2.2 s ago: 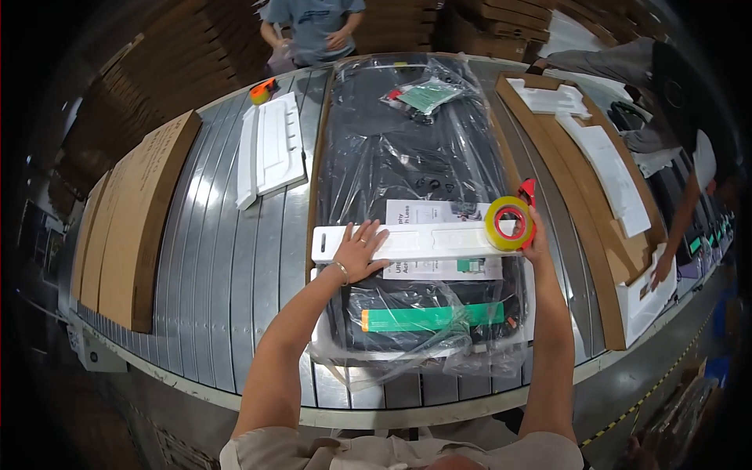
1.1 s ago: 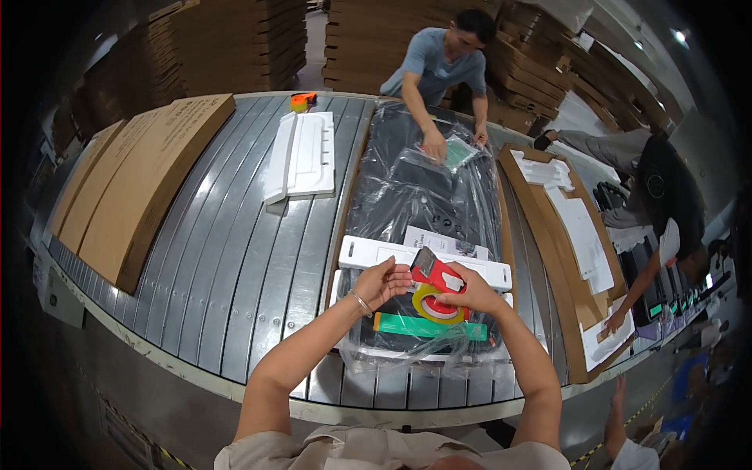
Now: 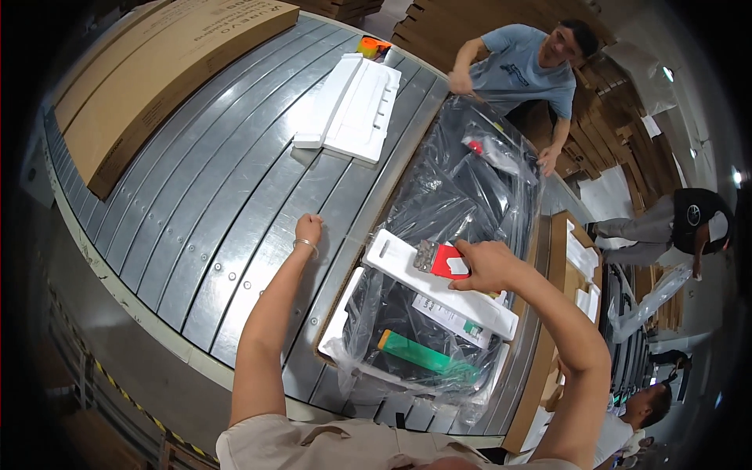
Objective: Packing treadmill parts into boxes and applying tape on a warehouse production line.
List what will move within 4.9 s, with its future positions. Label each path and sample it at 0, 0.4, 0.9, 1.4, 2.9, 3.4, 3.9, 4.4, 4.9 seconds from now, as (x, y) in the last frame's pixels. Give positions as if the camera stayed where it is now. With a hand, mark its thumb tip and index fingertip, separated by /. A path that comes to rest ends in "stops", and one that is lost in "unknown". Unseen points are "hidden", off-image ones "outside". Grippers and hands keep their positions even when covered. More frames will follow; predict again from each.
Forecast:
red tape dispenser with yellow roll: (448, 262) (466, 250) (471, 237) (470, 248) (535, 347) (532, 323) (505, 306) (485, 306) (478, 302)
cardboard box with wrapped treadmill: (452, 237) (452, 237) (452, 237) (452, 237) (459, 238) (446, 217) (421, 198) stops
left hand: (316, 217)/(319, 221) (349, 234)/(350, 240) (350, 234)/(352, 241) (377, 257)/(352, 240) (523, 316)/(512, 315) (508, 298)/(491, 297) (491, 283)/(475, 281) (481, 296)/(482, 291) (466, 316)/(453, 304)
right hand: (454, 288)/(466, 256) (468, 275)/(477, 240) (475, 266)/(484, 230) (479, 273)/(485, 241) (538, 361)/(541, 343) (536, 335)/(539, 315) (509, 319)/(511, 300) (488, 318)/(489, 303) (480, 310)/(477, 299)

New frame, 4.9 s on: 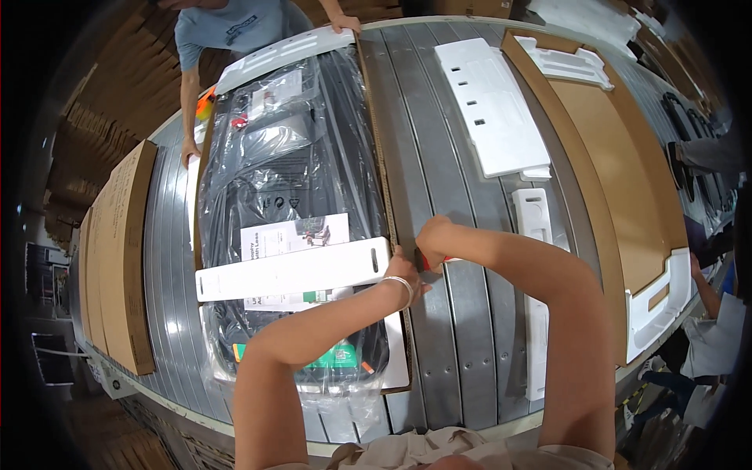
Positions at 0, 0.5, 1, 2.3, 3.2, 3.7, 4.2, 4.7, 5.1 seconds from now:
red tape dispenser with yellow roll: (437, 260) (437, 253) (462, 248) (370, 446) (218, 391) (277, 373) (470, 341) (480, 325) (440, 331)
left hand: (426, 292)/(406, 283) (402, 242)/(418, 241) (410, 273)/(403, 256) (303, 424)/(298, 414) (198, 333)/(201, 337) (252, 322)/(243, 317) (367, 274)/(376, 262) (425, 297)/(420, 296) (437, 360)/(420, 349)
right hand: (444, 271)/(437, 254) (436, 272)/(434, 258) (442, 260)/(445, 241) outside/(377, 428) (229, 417)/(220, 376) (289, 399)/(283, 361) (488, 360)/(474, 323) (493, 339)/(483, 310) (455, 348)/(449, 323)

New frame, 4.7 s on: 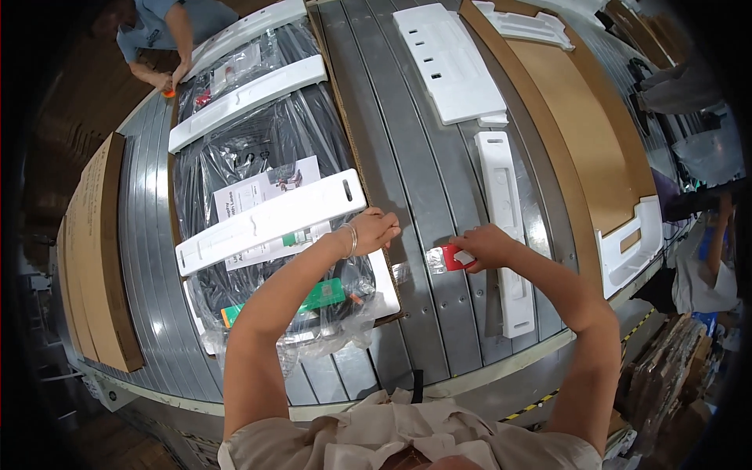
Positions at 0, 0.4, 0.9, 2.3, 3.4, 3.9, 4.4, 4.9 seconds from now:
red tape dispenser with yellow roll: (454, 257) (415, 268) (441, 251) (446, 420) (491, 440) (493, 448) (493, 446) (503, 442)
left hand: (396, 232)/(392, 233) (416, 297)/(398, 289) (397, 275)/(401, 261) (310, 331)/(309, 325) (315, 325)/(310, 314) (356, 299)/(357, 290) (351, 293)/(350, 280) (349, 298)/(345, 291)
right hand: (468, 270)/(454, 243) (432, 284)/(423, 261) (440, 271)/(447, 246) (434, 435)/(459, 403) (481, 453)/(503, 427) (483, 461)/(504, 437) (486, 460)/(504, 437) (493, 456)/(509, 433)

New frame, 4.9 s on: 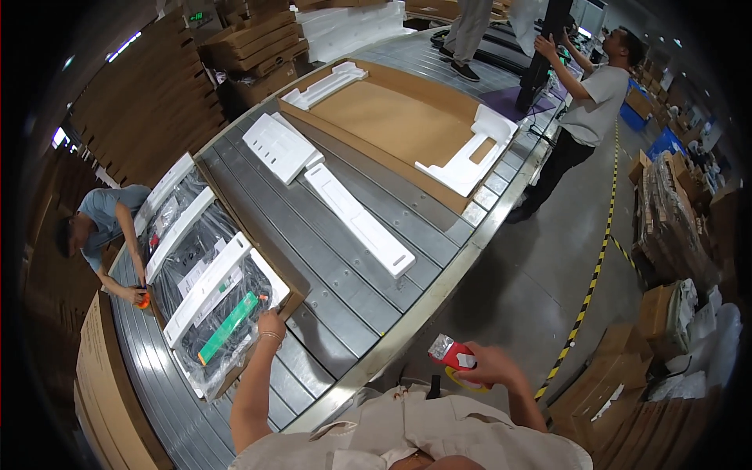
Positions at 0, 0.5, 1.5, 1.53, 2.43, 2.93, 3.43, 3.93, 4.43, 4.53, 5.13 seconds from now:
red tape dispenser with yellow roll: (459, 360) (476, 359) (518, 313) (520, 309) (532, 293) stops
long white foam strip: (358, 219) (358, 219) (358, 238) (358, 242) (355, 269) stops
left hand: (275, 318)/(272, 314) (288, 298)/(280, 297) (386, 272)/(364, 257) (387, 278)/(364, 263) (386, 311)/(364, 299) (389, 310)/(367, 298) stops
right hand: (454, 376)/(464, 350) (472, 376)/(481, 351) (518, 330)/(524, 312) (521, 326)/(526, 308) (537, 308)/(538, 288) stops

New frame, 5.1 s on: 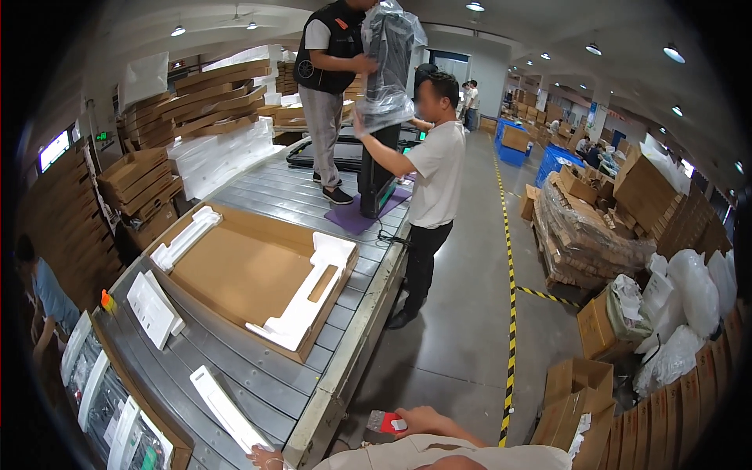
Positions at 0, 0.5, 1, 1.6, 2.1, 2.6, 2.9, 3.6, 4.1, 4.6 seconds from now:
long white foam strip: (235, 421) (237, 423) (239, 429) (240, 427) (255, 416) (267, 413) (269, 411) (269, 412) (260, 423) (263, 430)
left hand: (277, 455)/(255, 448) (278, 454)/(256, 449) (279, 456)/(256, 449) (280, 455)/(256, 449) (292, 444)/(268, 439) (300, 441)/(277, 435) (304, 442)/(280, 434) (303, 443)/(279, 435) (294, 444)/(273, 442) (297, 450)/(276, 450)

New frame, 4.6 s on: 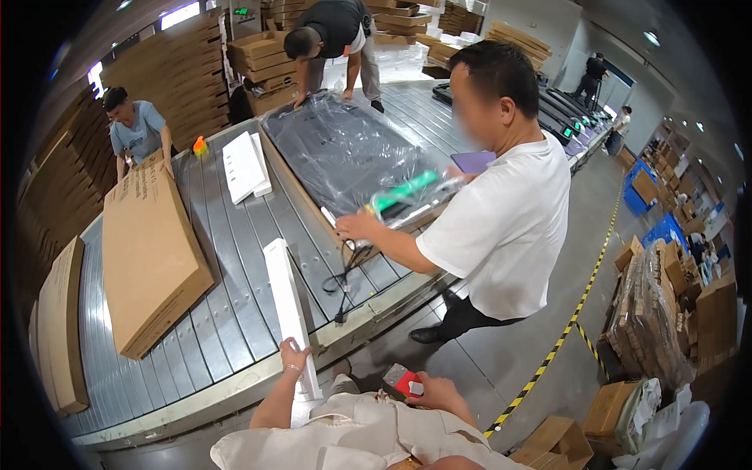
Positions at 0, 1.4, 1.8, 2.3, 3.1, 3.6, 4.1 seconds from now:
red tape dispenser with yellow roll: (405, 383) (406, 385) (403, 383) (403, 382) (403, 378) (387, 356) (389, 307)
long white foam strip: (291, 316) (293, 310) (288, 312) (288, 315) (278, 298) (264, 239) (271, 212)
left hand: (310, 350)/(291, 339) (311, 343)/(293, 332) (309, 344)/(290, 335) (310, 346)/(291, 336) (300, 331)/(281, 320) (280, 284)/(262, 269) (284, 257)/(270, 244)
right hand: (408, 401)/(420, 378) (409, 402)/(419, 380) (406, 401)/(416, 379) (406, 400)/(415, 377) (407, 397)/(416, 374) (392, 375)/(401, 350) (392, 325)/(403, 303)

